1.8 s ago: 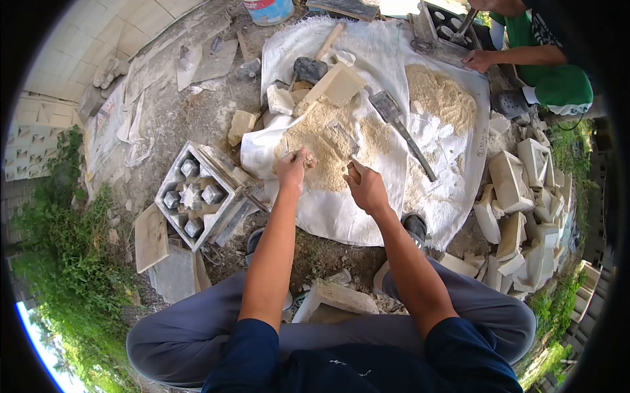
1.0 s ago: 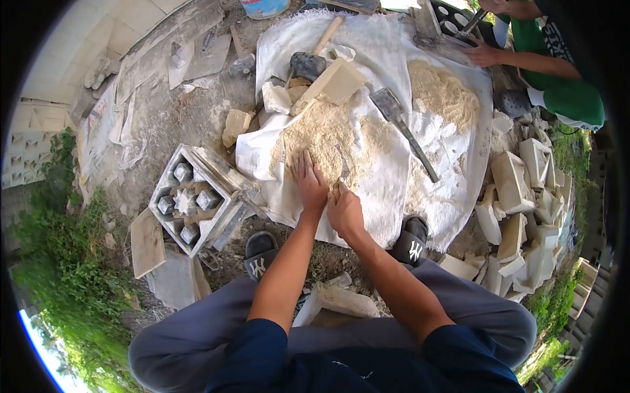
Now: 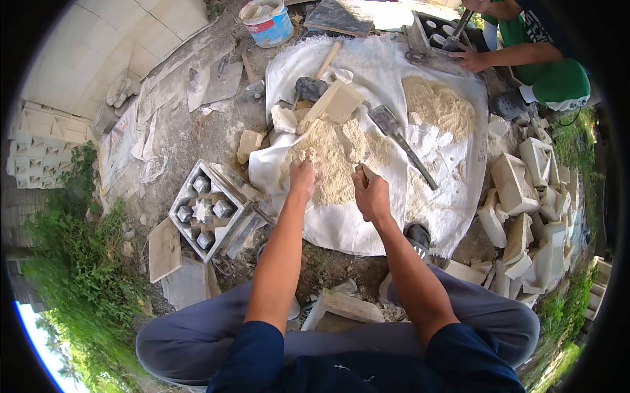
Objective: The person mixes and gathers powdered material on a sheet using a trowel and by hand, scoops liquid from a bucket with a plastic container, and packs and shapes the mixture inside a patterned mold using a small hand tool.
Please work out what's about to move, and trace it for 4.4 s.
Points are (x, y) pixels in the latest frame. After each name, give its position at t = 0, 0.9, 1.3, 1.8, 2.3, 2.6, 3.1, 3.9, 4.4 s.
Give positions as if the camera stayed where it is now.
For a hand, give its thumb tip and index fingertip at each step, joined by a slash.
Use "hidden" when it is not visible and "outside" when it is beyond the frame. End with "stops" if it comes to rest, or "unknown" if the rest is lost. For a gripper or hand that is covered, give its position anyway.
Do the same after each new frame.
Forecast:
metal trowel with wooden handle: (356, 153) (360, 155) (368, 156) (363, 160) (363, 160) (362, 162) (355, 165) (355, 165) (348, 169)
left hand: (311, 150)/(316, 155) (320, 155)/(314, 155) (340, 170)/(336, 159) (322, 164)/(321, 169) (322, 167)/(321, 169) (322, 166)/(319, 169) (319, 166)/(320, 170) (319, 166)/(318, 173) (311, 178)/(304, 170)
right hand: (356, 175)/(358, 177) (359, 174)/(360, 175) (364, 173)/(365, 176) (361, 177)/(361, 179) (362, 179)/(362, 184) (361, 180)/(362, 181) (356, 183)/(359, 184) (356, 186)/(359, 185) (345, 192)/(350, 177)

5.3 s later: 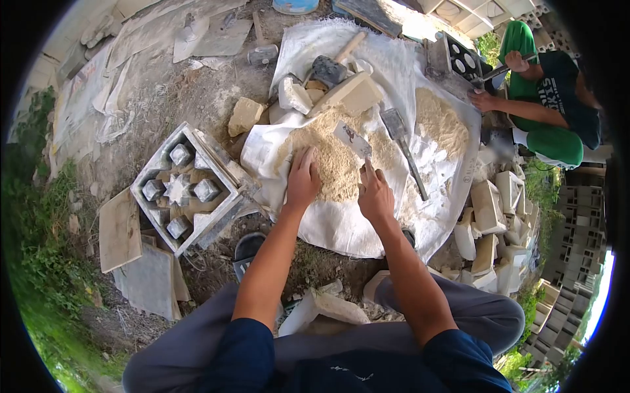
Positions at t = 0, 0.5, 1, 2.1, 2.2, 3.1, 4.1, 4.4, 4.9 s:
metal trowel with wooden handle: (358, 148) (346, 188) (349, 157) (339, 174) (353, 164) (348, 175) (365, 176) (365, 179) (375, 189)
left hand: (315, 164)/(311, 147) (314, 184)/(301, 163) (312, 184)/(302, 165) (308, 184)/(300, 164) (308, 184)/(300, 164) (311, 185)/(301, 164) (322, 177)/(312, 172) (325, 162)/(319, 171) (319, 187)/(306, 170)
right hand: (362, 183)/(369, 159) (333, 211)/(343, 201) (353, 187)/(358, 164) (354, 186)/(352, 178) (362, 177)/(361, 165) (342, 197)/(348, 181) (366, 197)/(368, 186) (367, 197)/(368, 188) (360, 212)/(369, 199)

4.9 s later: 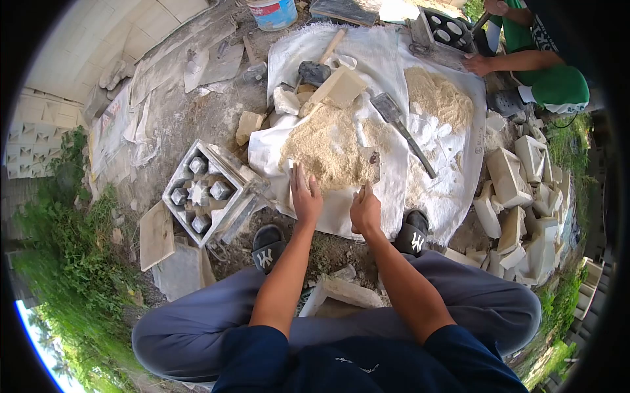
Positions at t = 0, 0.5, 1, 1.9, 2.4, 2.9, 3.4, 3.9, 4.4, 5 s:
metal trowel with wooden handle: (370, 171) (368, 172) (340, 166) (348, 146) (345, 139) (357, 140) (343, 140) (344, 145) (344, 128) (367, 122)
left hand: (313, 175)/(302, 163) (315, 164)/(297, 149) (317, 160)/(312, 147) (326, 146)/(316, 145) (311, 143)/(316, 145) (325, 182)/(305, 171) (323, 143)/(306, 136) (315, 135)/(317, 128) (319, 140)/(326, 135) (319, 121)/(316, 118)
right hand: (357, 194)/(367, 182) (346, 196)/(362, 182) (329, 188)/(339, 174) (342, 180)/(349, 159) (345, 177)/(352, 153) (353, 173)/(363, 152) (343, 163)/(348, 152) (340, 167)/(347, 158) (344, 174)/(354, 149) (362, 168)/(374, 149)

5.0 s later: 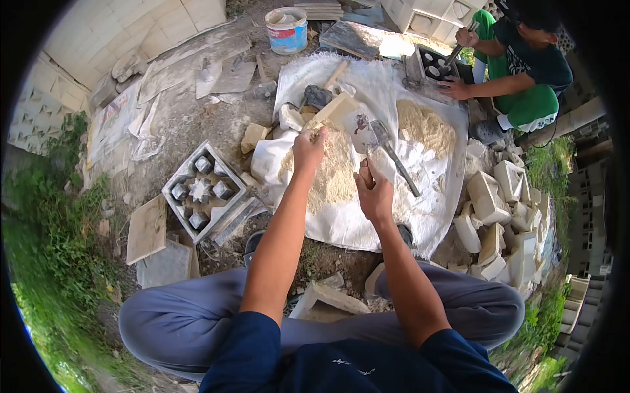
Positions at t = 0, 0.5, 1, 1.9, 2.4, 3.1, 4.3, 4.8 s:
metal trowel with wooden handle: (363, 140) (365, 145) (363, 156) (354, 177) stops
translucent plastic container: (285, 18) (285, 18) (285, 18) (285, 18) (285, 18) (281, 12) outside (276, 1)
left hand: (323, 135)/(320, 133) (332, 137)/(326, 137) (332, 189)/(333, 174) (270, 114)/(262, 107) (268, 117)/(257, 105) (265, 119)/(254, 108) unknown
right hand: (358, 175)/(368, 161) (360, 176)/(372, 163) (362, 178)/(371, 168) (361, 111)/(363, 108) (302, 27)/(300, 21) (281, 8)/(286, 8) outside outside

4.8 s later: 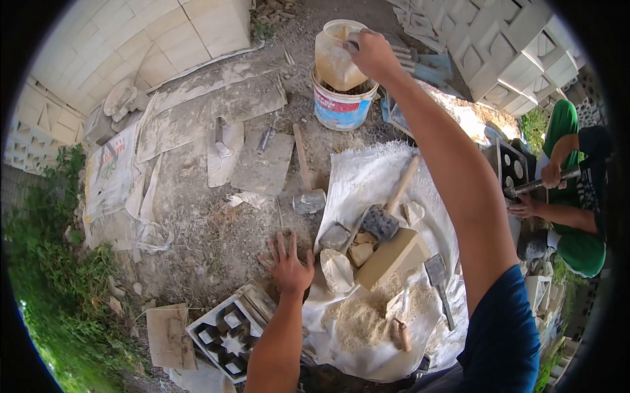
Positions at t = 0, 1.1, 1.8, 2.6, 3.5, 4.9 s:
translucent plastic container: (342, 56) (356, 45) (379, 147) (403, 361) (413, 375) outside
right hand: (342, 42)/(347, 42) (356, 36)/(362, 36) (411, 157)/(424, 140) outside outside outside

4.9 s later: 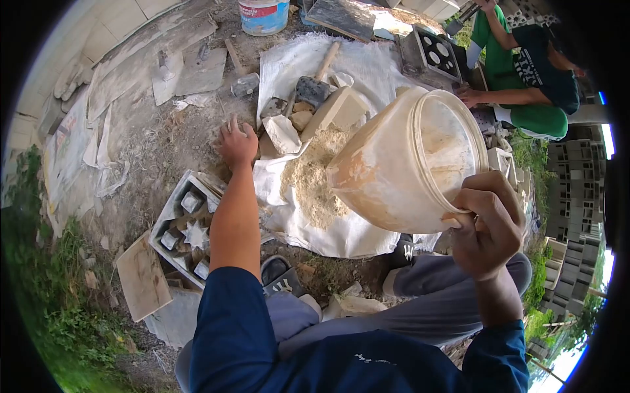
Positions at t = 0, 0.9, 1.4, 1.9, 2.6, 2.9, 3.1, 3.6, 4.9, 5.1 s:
metal trowel with wooden handle: (365, 193) (365, 193) (365, 193) (365, 193) (368, 166) (371, 187) (354, 197) (343, 165) (338, 200) (368, 176)
translucent plastic container: (411, 163) (327, 19) outside outside outside outside outside outside outside hidden
left hand: (246, 124)/(233, 113) (245, 125)/(233, 114) (244, 125)/(233, 111) (246, 125)/(234, 113) (324, 190)/(310, 171) (330, 216)/(315, 203) (325, 220)/(309, 206) (314, 217)/(294, 205) (310, 209)/(295, 193) (317, 210)/(299, 192)
right hand: (440, 209)/(457, 198) outside outside (350, 59)/(349, 60) (369, 197)/(376, 189) (370, 208)/(369, 210) (355, 220)/(356, 216) (349, 191)/(350, 188) (344, 221)/(346, 216) (373, 203)/(375, 198)

